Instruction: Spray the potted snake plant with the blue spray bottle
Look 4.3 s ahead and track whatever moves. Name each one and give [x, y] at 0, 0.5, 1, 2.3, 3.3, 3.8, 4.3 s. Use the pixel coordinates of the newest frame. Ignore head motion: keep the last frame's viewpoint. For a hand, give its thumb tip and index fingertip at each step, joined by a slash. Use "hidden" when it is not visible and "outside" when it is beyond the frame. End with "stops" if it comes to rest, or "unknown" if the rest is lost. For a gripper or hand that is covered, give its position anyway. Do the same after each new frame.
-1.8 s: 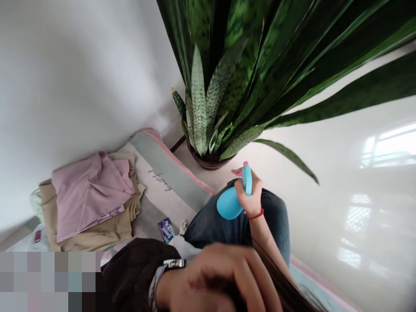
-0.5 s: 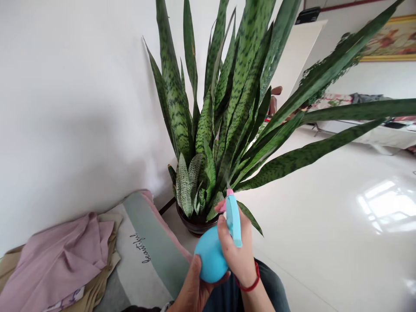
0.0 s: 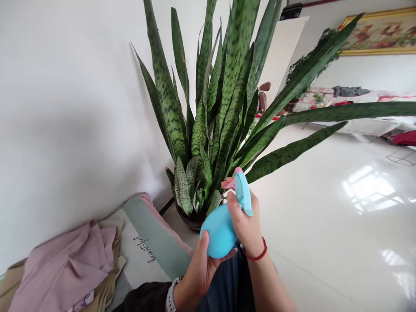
blue spray bottle: [222, 224] [233, 209] [230, 194] [190, 241] [184, 249] [195, 255] [199, 253]
left hand: [204, 228]/[212, 222] [206, 215]/[224, 206] [201, 202]/[222, 194] [171, 244]/[188, 240] [179, 249]/[185, 249] [189, 259]/[197, 256] [194, 259]/[202, 256]
right hand: [230, 192]/[224, 188] [242, 171]/[235, 169] [241, 156]/[233, 152] [189, 212]/[187, 205] [184, 225]/[183, 220] [193, 228]/[191, 224] [195, 231]/[192, 226]

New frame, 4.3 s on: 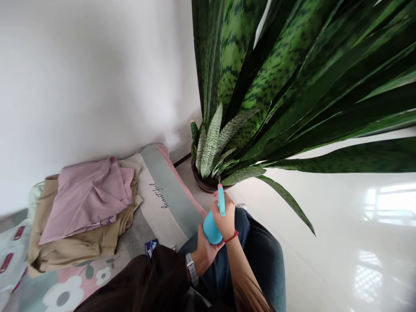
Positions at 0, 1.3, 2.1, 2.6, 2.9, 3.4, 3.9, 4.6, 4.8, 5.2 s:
blue spray bottle: [214, 222] [233, 234] [231, 235] [228, 234] [232, 234] [233, 232] [233, 230] [246, 219] [256, 228] [267, 242]
left hand: [206, 222]/[215, 222] [220, 227]/[231, 232] [219, 232]/[231, 237] [218, 230]/[232, 240] [220, 229]/[236, 239] [222, 223]/[233, 234] [217, 221]/[230, 227] [220, 207]/[237, 214] [222, 210]/[242, 216] [225, 218]/[247, 227]
right hand: [217, 203]/[213, 196] [240, 211]/[237, 204] [230, 209]/[227, 206] [227, 209]/[224, 204] [237, 209]/[234, 206] [241, 218]/[239, 209] [242, 216]/[240, 208] [261, 211]/[268, 188] [282, 216]/[281, 196] [300, 234]/[296, 212]

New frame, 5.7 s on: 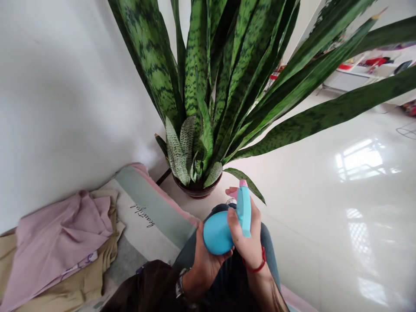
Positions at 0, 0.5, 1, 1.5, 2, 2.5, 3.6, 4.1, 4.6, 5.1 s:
blue spray bottle: [224, 227] [213, 227] [196, 229] [192, 228] [195, 231] [192, 229] [196, 220] [201, 221] [206, 224] [207, 231]
left hand: [202, 222]/[221, 223] [201, 226]/[213, 226] [189, 231]/[197, 228] [188, 231]/[194, 230] [188, 232]/[194, 234] [187, 227]/[196, 230] [189, 229]/[204, 227] [190, 228]/[208, 230] [193, 228]/[213, 235] [194, 238]/[215, 244]
right hand: [229, 207]/[228, 193] [215, 208]/[214, 200] [192, 211]/[191, 200] [187, 214]/[185, 204] [190, 221]/[190, 207] [187, 216]/[187, 204] [192, 198]/[191, 194] [202, 198]/[199, 194] [209, 202]/[207, 199] [208, 203]/[205, 202]

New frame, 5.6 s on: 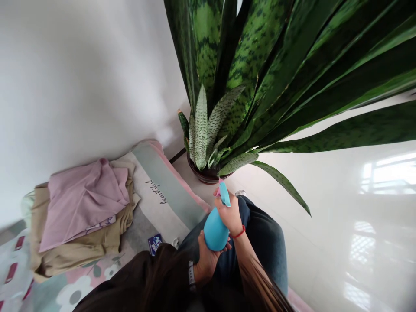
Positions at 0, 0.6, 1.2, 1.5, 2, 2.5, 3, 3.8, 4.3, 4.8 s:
blue spray bottle: [217, 224] [189, 211] [179, 206] [181, 212] [191, 216] [214, 223] [230, 226] [246, 224] [261, 225] [272, 219]
left hand: [204, 230]/[225, 235] [181, 216]/[194, 216] [172, 209]/[185, 213] [174, 215]/[187, 219] [182, 216]/[197, 226] [199, 223]/[219, 235] [212, 221]/[225, 222] [231, 229]/[237, 230] unknown
right hand: [218, 199]/[215, 195] [183, 192]/[184, 182] [176, 188]/[179, 182] [178, 192]/[181, 187] [193, 196]/[195, 191] [222, 200]/[219, 194] [242, 208]/[237, 203] [274, 209]/[267, 200] [278, 206]/[270, 194] [299, 196]/[290, 185]

